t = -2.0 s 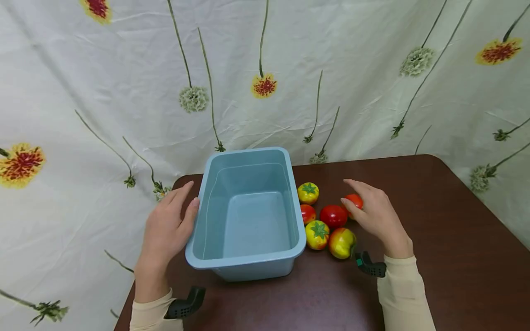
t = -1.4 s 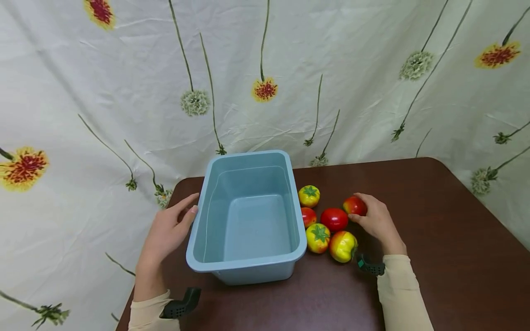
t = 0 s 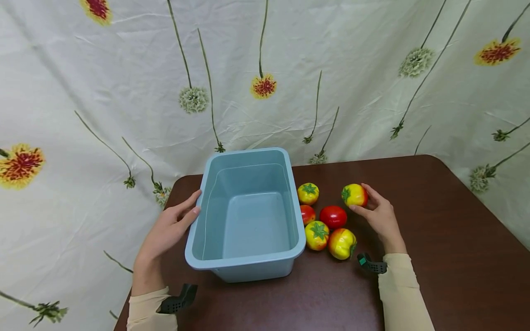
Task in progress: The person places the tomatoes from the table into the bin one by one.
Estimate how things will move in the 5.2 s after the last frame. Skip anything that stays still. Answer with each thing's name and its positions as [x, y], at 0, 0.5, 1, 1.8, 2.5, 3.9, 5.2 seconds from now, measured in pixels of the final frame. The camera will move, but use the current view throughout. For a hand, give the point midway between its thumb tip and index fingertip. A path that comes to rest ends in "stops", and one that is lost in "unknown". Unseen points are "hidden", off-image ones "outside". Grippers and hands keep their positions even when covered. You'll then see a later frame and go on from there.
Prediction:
red and yellow tomato: [354, 196] [347, 195] [340, 191] [332, 187] [320, 189] [243, 252] [243, 252]
right hand: [345, 193] [338, 193] [331, 191] [322, 187] [310, 189] [300, 195] [323, 209]

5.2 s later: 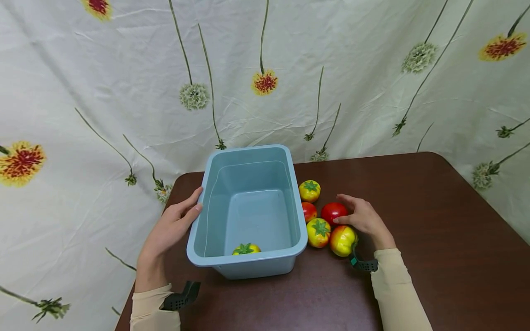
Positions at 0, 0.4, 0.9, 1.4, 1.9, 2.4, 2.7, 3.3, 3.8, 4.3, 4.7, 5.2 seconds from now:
red and yellow tomato: [334, 213] [334, 212] [334, 207] [332, 199] [328, 195] [325, 196] [322, 195] [306, 200] [283, 212] [244, 198] stops
right hand: [325, 207] [324, 210] [323, 205] [321, 197] [318, 194] [315, 194] [312, 193] [298, 198] [283, 206] [295, 198] [299, 208] [305, 219]

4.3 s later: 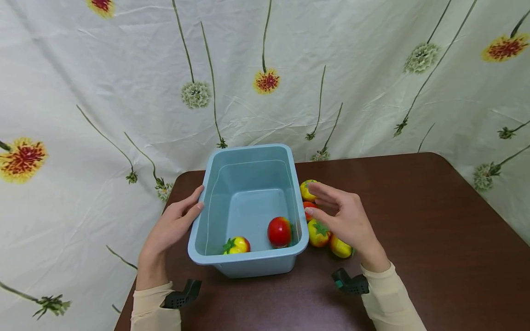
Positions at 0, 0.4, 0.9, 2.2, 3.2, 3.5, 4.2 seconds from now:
red and yellow tomato: [319, 234] [319, 234] [319, 234] [319, 231] [324, 198] [322, 195] [294, 206]
right hand: [297, 198] [301, 207] [306, 219] [304, 229] [315, 196] [313, 193] [288, 203]

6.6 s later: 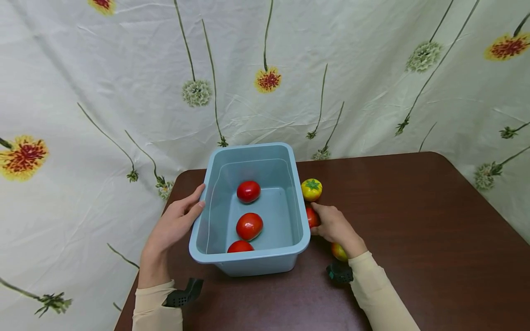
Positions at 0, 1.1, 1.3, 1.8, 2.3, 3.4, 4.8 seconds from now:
red and yellow tomato: [312, 216] [327, 189] [327, 188] [324, 189] [305, 197] [267, 244] [267, 244]
right hand: [298, 218] [317, 189] [317, 187] [313, 188] [296, 197] [315, 199] [328, 230]

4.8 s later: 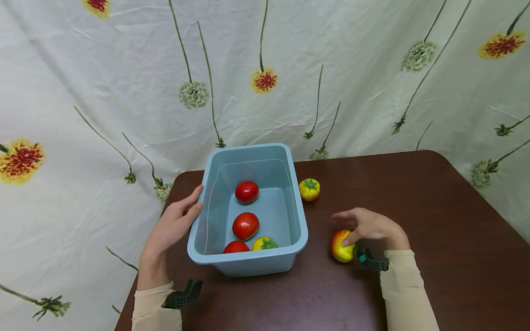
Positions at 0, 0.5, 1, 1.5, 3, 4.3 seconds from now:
red and yellow tomato: [344, 246] [345, 247] [336, 230] [330, 213] [297, 197] [260, 203]
right hand: [326, 230] [327, 236] [322, 219] [320, 205] [294, 189] [310, 187]

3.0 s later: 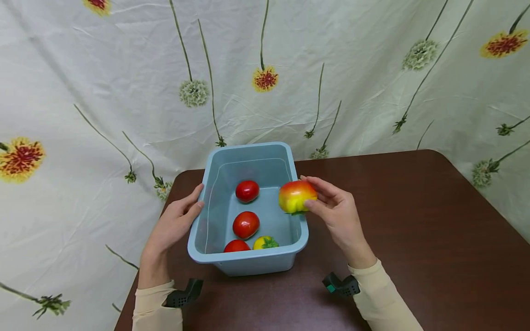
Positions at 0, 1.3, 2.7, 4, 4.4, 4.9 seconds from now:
red and yellow tomato: [297, 197] [260, 202] stops
red and yellow tomato: [310, 189] [310, 189] [310, 187] [313, 173] [311, 167] [301, 171]
right hand: [295, 189] [311, 187] [303, 188] [307, 175] [308, 168] [297, 171]

